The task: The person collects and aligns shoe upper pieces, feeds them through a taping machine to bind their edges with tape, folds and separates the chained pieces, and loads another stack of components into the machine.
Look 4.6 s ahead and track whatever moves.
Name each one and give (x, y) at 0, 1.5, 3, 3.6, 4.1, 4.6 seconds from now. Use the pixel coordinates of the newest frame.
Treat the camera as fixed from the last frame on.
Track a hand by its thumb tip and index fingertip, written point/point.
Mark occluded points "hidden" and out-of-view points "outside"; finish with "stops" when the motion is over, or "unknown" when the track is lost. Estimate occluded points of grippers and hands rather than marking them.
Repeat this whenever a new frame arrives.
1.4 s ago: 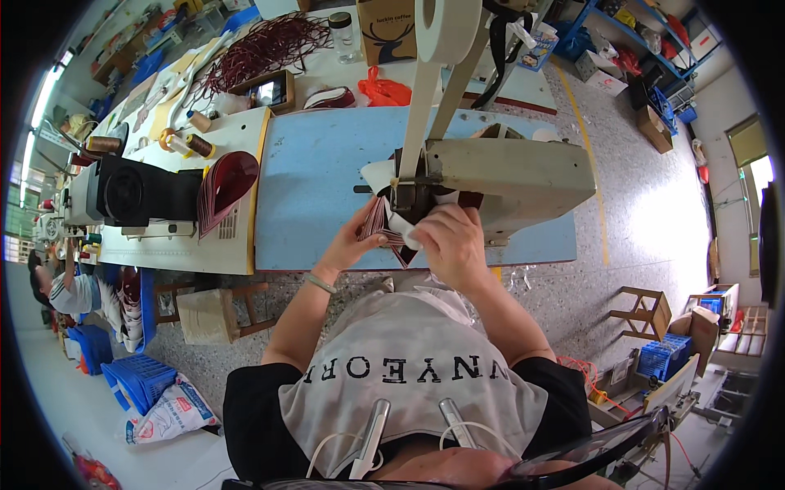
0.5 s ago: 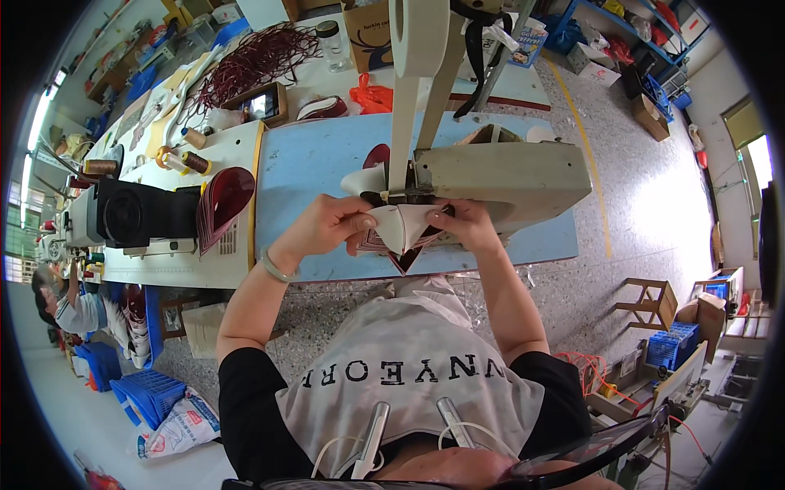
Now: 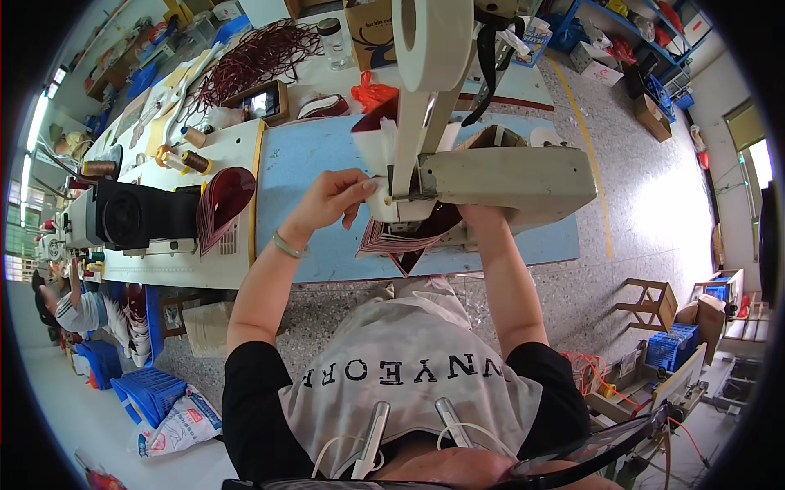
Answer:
maroon and white shoe upper piece: (405, 203) (364, 169) hidden hidden hidden hidden
maroon and white shoe upper piece: hidden (392, 244) (361, 178) (361, 178) (361, 178) hidden
maroon and white shoe upper piece: hidden hidden (385, 244) (390, 248) (402, 224) (369, 182)
left hand: (370, 183)/(370, 199) (369, 220)/(373, 215) (379, 245)/(376, 215) (369, 224)/(374, 216) (377, 212)/(375, 218) (351, 214)/(352, 195)
right hand: (456, 180)/(454, 159) (417, 252)/(420, 246) (407, 245)/(409, 245) (416, 250)/(420, 241) (439, 204)/(444, 175) (448, 224)/(452, 219)

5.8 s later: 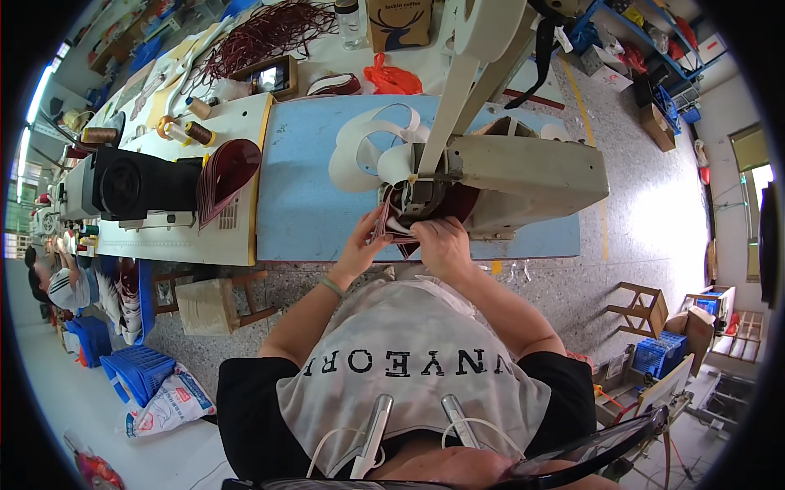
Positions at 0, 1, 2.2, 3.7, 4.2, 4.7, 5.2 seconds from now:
maroon and white shoe upper piece: (400, 227) (413, 215) (390, 159) hidden hidden hidden hidden
maroon and white shoe upper piece: hidden hidden (403, 225) (404, 160) (396, 158) stops
maroon and white shoe upper piece: hidden hidden hidden hidden (403, 229) (407, 237) (417, 211)
left hand: (390, 239)/(383, 206) (379, 201)/(382, 208) (382, 229)/(381, 206) (375, 162)/(382, 165) (384, 228)/(385, 209) (386, 227)/(397, 217) (390, 207)/(392, 209)
right hand: (420, 235)/(418, 235) (447, 209)/(450, 192) (417, 229)/(420, 228) (463, 171)/(466, 156) (412, 233)/(416, 232) (424, 249)/(425, 247) (449, 207)/(447, 189)

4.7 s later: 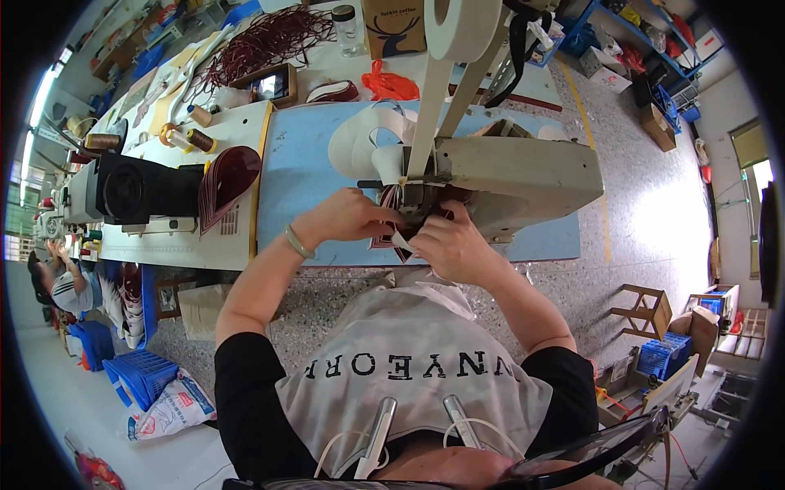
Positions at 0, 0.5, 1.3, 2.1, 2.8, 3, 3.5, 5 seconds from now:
maroon and white shoe upper piece: (404, 240) (413, 213) (385, 169) (385, 169) hidden hidden hidden hidden
maroon and white shoe upper piece: hidden hidden (402, 233) (404, 234) (413, 197) (390, 158) (389, 162) hidden
maroon and white shoe upper piece: hidden hidden hidden hidden hidden hidden (401, 235) (413, 205)
left hand: (383, 230)/(394, 220) (385, 209)/(387, 211) (379, 231)/(376, 212) (377, 226)/(384, 213) (388, 181)/(388, 183) (389, 153)/(392, 156) (389, 240)/(389, 215) (385, 189)/(383, 198)
right hand: (420, 251)/(420, 249) (444, 209)/(442, 191) (409, 244)/(409, 237) (428, 247)/(430, 244) (448, 180)/(455, 156) (477, 156)/(472, 138) (405, 240)/(408, 239) (453, 185)/(458, 161)

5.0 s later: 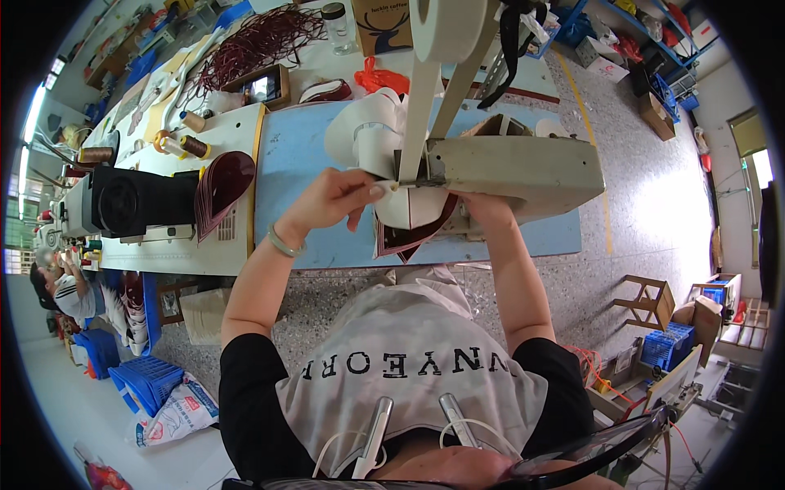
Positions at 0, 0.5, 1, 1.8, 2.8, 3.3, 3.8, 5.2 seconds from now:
maroon and white shoe upper piece: (408, 206) (381, 162) (381, 162) hidden hidden hidden hidden hidden
maroon and white shoe upper piece: hidden hidden (397, 236) (412, 214) (382, 164) (382, 164) hidden hidden
maroon and white shoe upper piece: hidden hidden hidden hidden (400, 237) (398, 247) (406, 224) (381, 164)
left hand: (378, 192)/(377, 201) (360, 209)/(357, 194) (384, 253)/(381, 225) (382, 200)/(380, 209) (389, 252)/(380, 216) (378, 235)/(387, 226) (379, 212)/(379, 220) (387, 248)/(383, 225)
right hand: (448, 183)/(453, 159) (421, 242)/(420, 236) (406, 238)/(408, 237) (446, 209)/(446, 185) (404, 240)/(408, 241) (416, 257)/(417, 253) (439, 221)/(436, 204) (402, 249)/(404, 245)

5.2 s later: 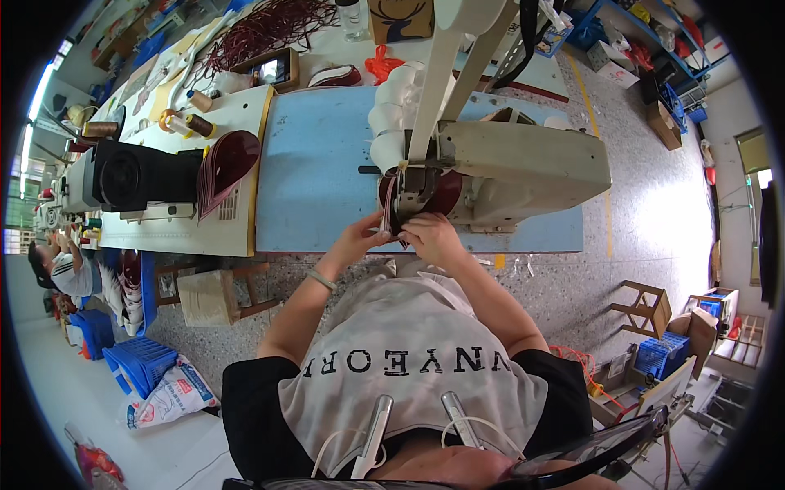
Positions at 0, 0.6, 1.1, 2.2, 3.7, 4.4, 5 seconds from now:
maroon and white shoe upper piece: (402, 225) (404, 223) (395, 224) (413, 215) (386, 154) hidden hidden
maroon and white shoe upper piece: hidden hidden hidden hidden (400, 223) (412, 215) (410, 175)
left hand: (389, 234)/(387, 211) (390, 236)/(389, 211) (394, 237)/(387, 208) (391, 209)/(394, 211) (382, 234)/(381, 215) (391, 205)/(392, 204) (383, 152)/(380, 167)
right hand: (405, 236)/(407, 232) (409, 222)/(416, 227) (397, 228)/(399, 227) (439, 210)/(441, 204) (410, 222)/(412, 223) (445, 219)/(439, 203) (466, 155)/(465, 134)

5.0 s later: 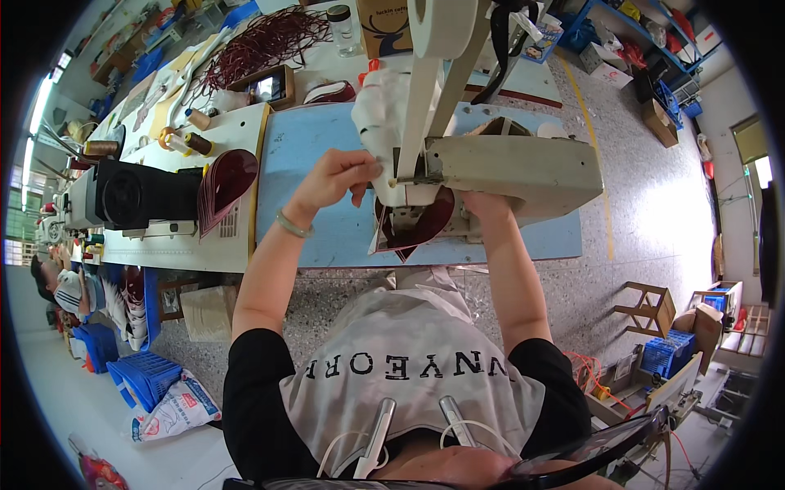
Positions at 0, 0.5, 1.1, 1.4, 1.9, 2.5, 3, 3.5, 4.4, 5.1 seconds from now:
maroon and white shoe upper piece: (404, 190) (380, 168) (380, 168) (380, 168) hidden hidden hidden hidden hidden hidden
maroon and white shoe upper piece: hidden (394, 241) (390, 244) (397, 244) (407, 214) (386, 168) (378, 170) (378, 170) (378, 170) hidden
maroon and white shoe upper piece: hidden hidden hidden hidden hidden hidden (393, 240) (394, 240) (409, 224) (380, 165)
left hand: (375, 169)/(373, 183) (372, 243)/(370, 224) (374, 244)/(373, 215) (377, 230)/(385, 222) (382, 209)/(380, 212) (371, 158)/(377, 160) (384, 251)/(384, 237) (379, 255)/(377, 234) (383, 221)/(385, 220) (369, 161)/(372, 166)
right hand: (458, 167)/(456, 146) (403, 242)/(402, 237) (406, 245)/(409, 242) (421, 251)/(421, 244) (449, 209)/(448, 192) (478, 164)/(476, 152) (398, 248)/(400, 247) (406, 241)/(407, 240) (439, 223)/(443, 211) (461, 163)/(466, 148)

